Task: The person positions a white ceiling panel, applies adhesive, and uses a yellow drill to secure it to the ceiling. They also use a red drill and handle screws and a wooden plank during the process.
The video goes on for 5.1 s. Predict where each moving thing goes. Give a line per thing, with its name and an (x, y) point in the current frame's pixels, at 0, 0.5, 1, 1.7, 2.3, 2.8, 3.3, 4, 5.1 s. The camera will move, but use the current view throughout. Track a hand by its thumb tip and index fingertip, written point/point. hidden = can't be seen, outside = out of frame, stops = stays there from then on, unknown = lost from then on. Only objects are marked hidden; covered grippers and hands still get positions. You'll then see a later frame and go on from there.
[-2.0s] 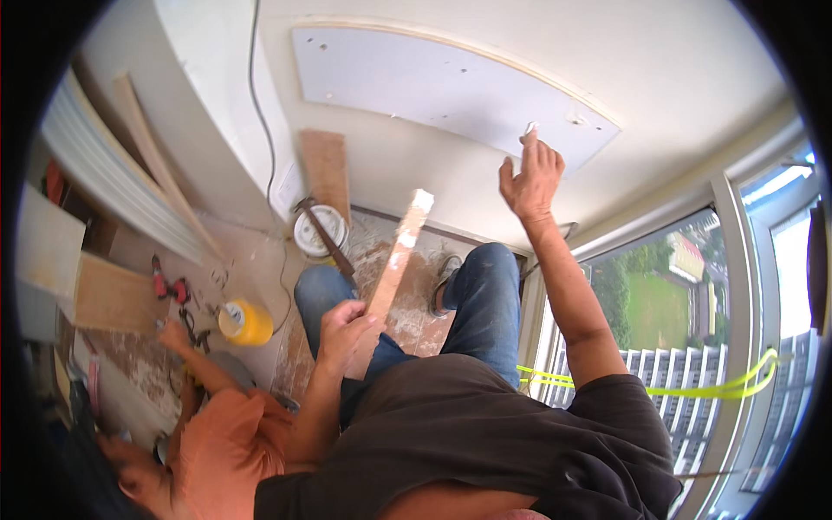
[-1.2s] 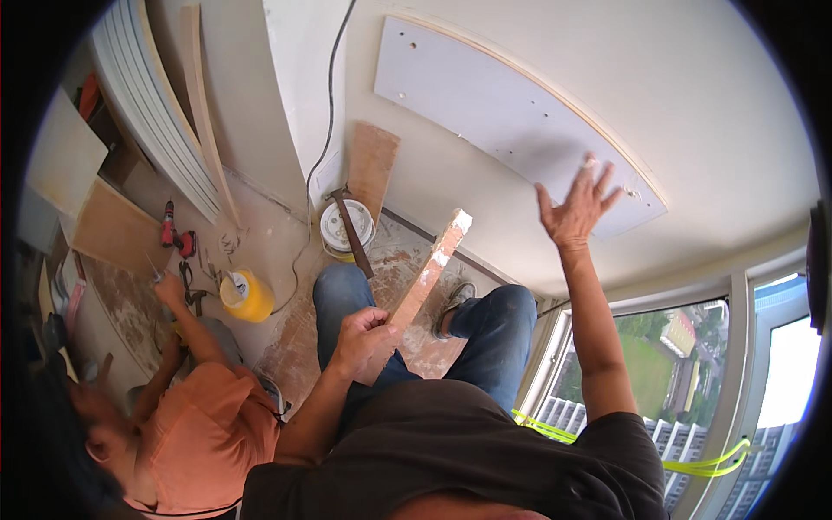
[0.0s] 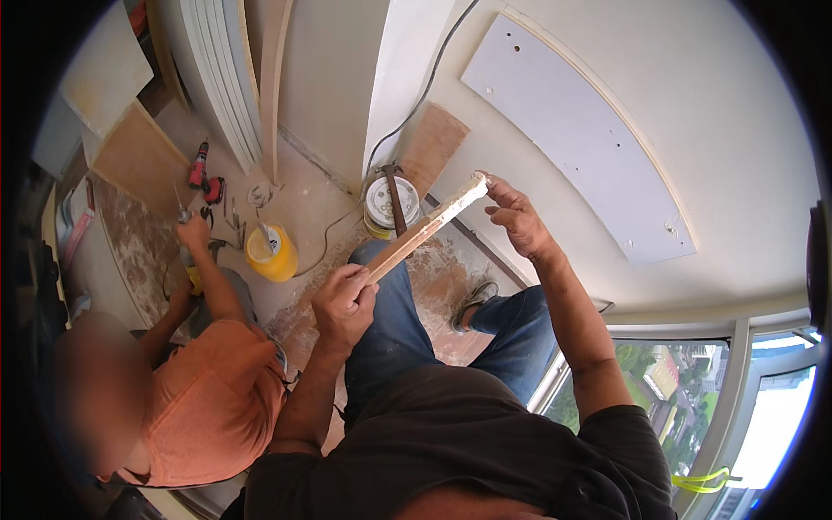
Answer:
narrow wooden stick with white paste on its tip: (411, 242) (419, 252) (418, 249) (403, 227) (402, 223) (401, 223) (407, 228) (399, 228) (280, 294)
left hand: (372, 283)/(368, 273) (393, 290)/(386, 279) (394, 288)/(388, 278) (381, 283)/(376, 274) (380, 282)/(375, 274) (377, 281)/(372, 273) (380, 282)/(376, 275) (374, 281)/(370, 273) (289, 316)/(288, 319)
right hand: (495, 219)/(476, 177) (494, 227)/(485, 184) (491, 221)/(481, 198) (505, 86)/(514, 52) (510, 86)/(522, 52) (506, 81)/(521, 45) (510, 110)/(527, 73) (507, 87)/(524, 55) (473, 276)/(484, 257)

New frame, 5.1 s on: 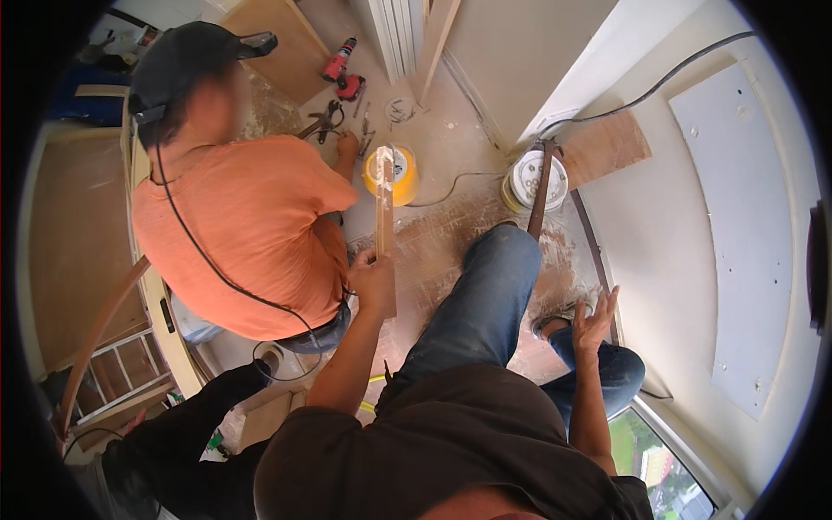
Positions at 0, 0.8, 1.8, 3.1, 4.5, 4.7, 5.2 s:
narrow wooden stick with white paste on its tip: (385, 230) (373, 180) (372, 190) (388, 182) stops
wide plywood plank: (602, 149) (602, 149) (602, 149) (626, 233) (625, 369) (625, 366) (616, 355)
left hand: (385, 253)/(383, 254) (382, 208)/(371, 209) (396, 231)/(367, 218) (620, 231)/(623, 212) (668, 356)/(679, 326) (670, 354)/(679, 324) (663, 344)/(667, 317)
right hand: (582, 302)/(602, 289) (560, 322)/(580, 311) (581, 316)/(581, 299) (592, 305)/(592, 294) (645, 350)/(696, 316) (645, 342)/(698, 321) (631, 335)/(677, 308)

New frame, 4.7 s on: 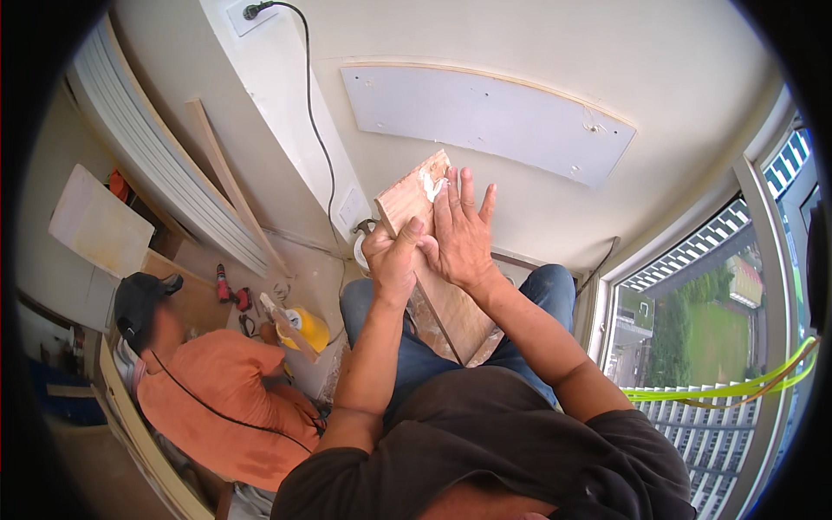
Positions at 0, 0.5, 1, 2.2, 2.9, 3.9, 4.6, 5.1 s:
left hand: (414, 219)/(414, 205) (435, 223)/(430, 212) (420, 225)/(416, 218) (453, 256)/(442, 248) (447, 254)/(437, 244) (448, 249)/(440, 239) (437, 256)/(427, 253) (437, 260)/(427, 250)
right hand: (413, 236)/(442, 187) (454, 248)/(454, 201) (461, 246)/(455, 227) (477, 240)/(470, 234) (521, 193)/(488, 181) (485, 221)/(499, 187) (529, 192)/(542, 194) (530, 171)/(539, 174)

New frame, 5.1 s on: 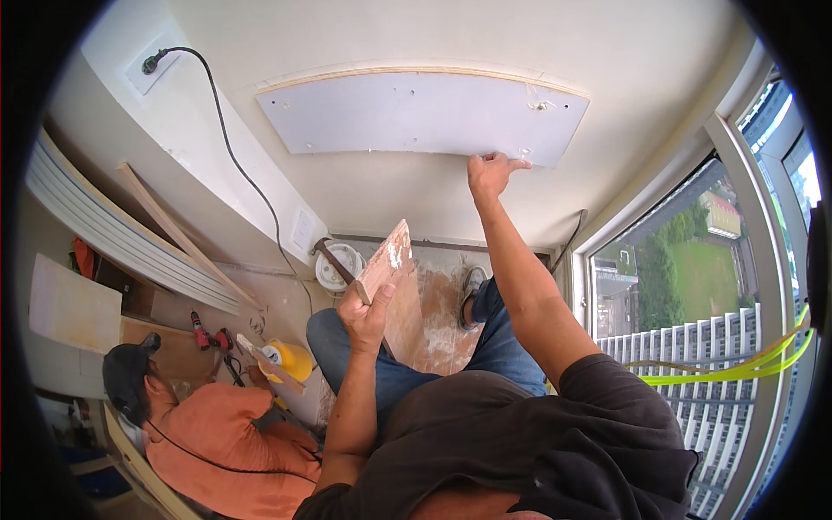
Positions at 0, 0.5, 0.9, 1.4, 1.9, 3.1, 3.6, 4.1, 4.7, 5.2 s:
wide plywood plank: (397, 294) (403, 291) (404, 291) (405, 295) (402, 296) (385, 281) (370, 290) (377, 290) (375, 281) (349, 247)
left hand: (389, 284)/(378, 274) (396, 282)/(385, 274) (396, 281)/(386, 272) (396, 286)/(387, 276) (391, 288)/(382, 277) (363, 271)/(352, 255) (343, 266)/(341, 256) (344, 268)/(337, 256) (352, 253)/(351, 251) (362, 255)/(354, 247)
right hand: (476, 160)/(488, 161) (476, 159)/(489, 157) (486, 161)/(500, 138) (463, 116)/(481, 105) (466, 118)/(476, 102) (445, 220)/(437, 200) (363, 316)/(381, 247) (390, 291)/(397, 239) (349, 176)/(314, 148) (321, 134)/(288, 112)

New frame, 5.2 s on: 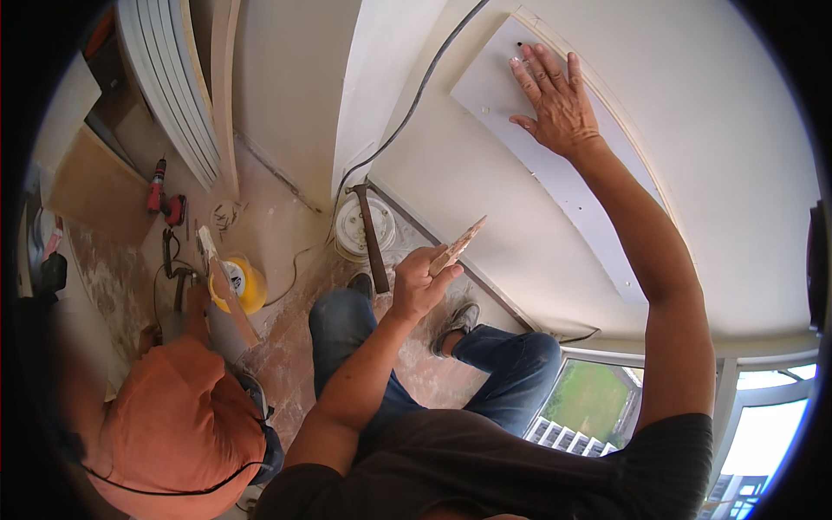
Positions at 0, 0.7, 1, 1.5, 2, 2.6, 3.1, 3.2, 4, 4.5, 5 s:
wide plywood plank: (455, 251) (464, 251) (432, 235) (411, 224) (432, 224) (426, 201) (440, 201) stops
left hand: (458, 266)/(450, 249) (465, 269)/(456, 253) (445, 245)/(433, 233) (409, 193)/(400, 188) (421, 213)/(424, 192) (420, 175)/(413, 163) (449, 283)/(438, 274) (441, 285)/(434, 277) (459, 282)/(458, 275) (455, 272)/(450, 265) (468, 264)/(453, 244)
right hand: (513, 114)/(508, 62) (515, 148)/(506, 109) (512, 183)/(513, 149) (525, 311)/(545, 290) (528, 311)/(548, 292) (529, 312)/(543, 293) (524, 282)/(513, 269) (521, 264)/(489, 255) (448, 214)/(454, 223) (449, 214)/(454, 226) (440, 301)/(434, 304)

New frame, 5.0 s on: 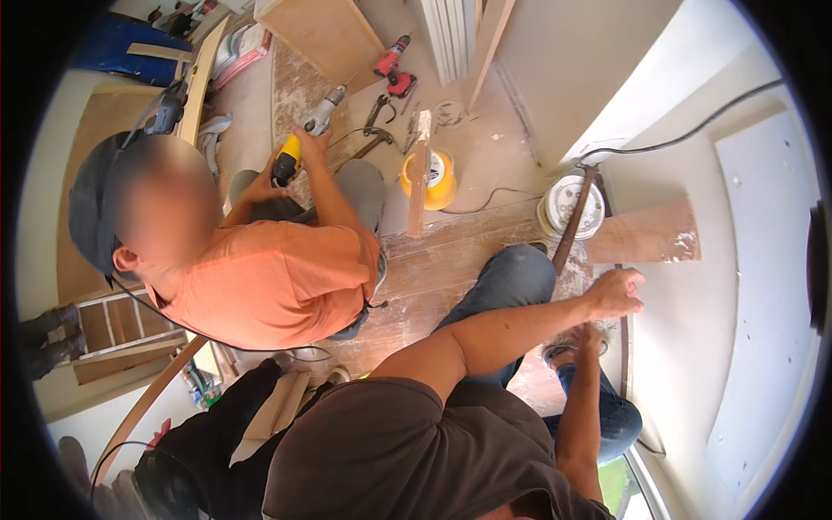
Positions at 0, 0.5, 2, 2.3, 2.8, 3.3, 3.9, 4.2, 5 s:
left hand: (635, 306)/(635, 279) (537, 328)/(554, 285) (312, 299)/(296, 272) (457, 365)/(465, 340) (480, 358)/(493, 331) (494, 365)/(510, 340) (503, 370)/(522, 347) (512, 371)/(532, 350) (526, 374)/(543, 351)
right hand: (586, 317)/(579, 315) (610, 328)/(622, 328) (512, 270)/(508, 239) (605, 294)/(594, 274) (643, 304)/(634, 291) (650, 295)/(638, 279) (654, 281)/(644, 269) (698, 325)/(684, 305) (718, 362)/(696, 354)

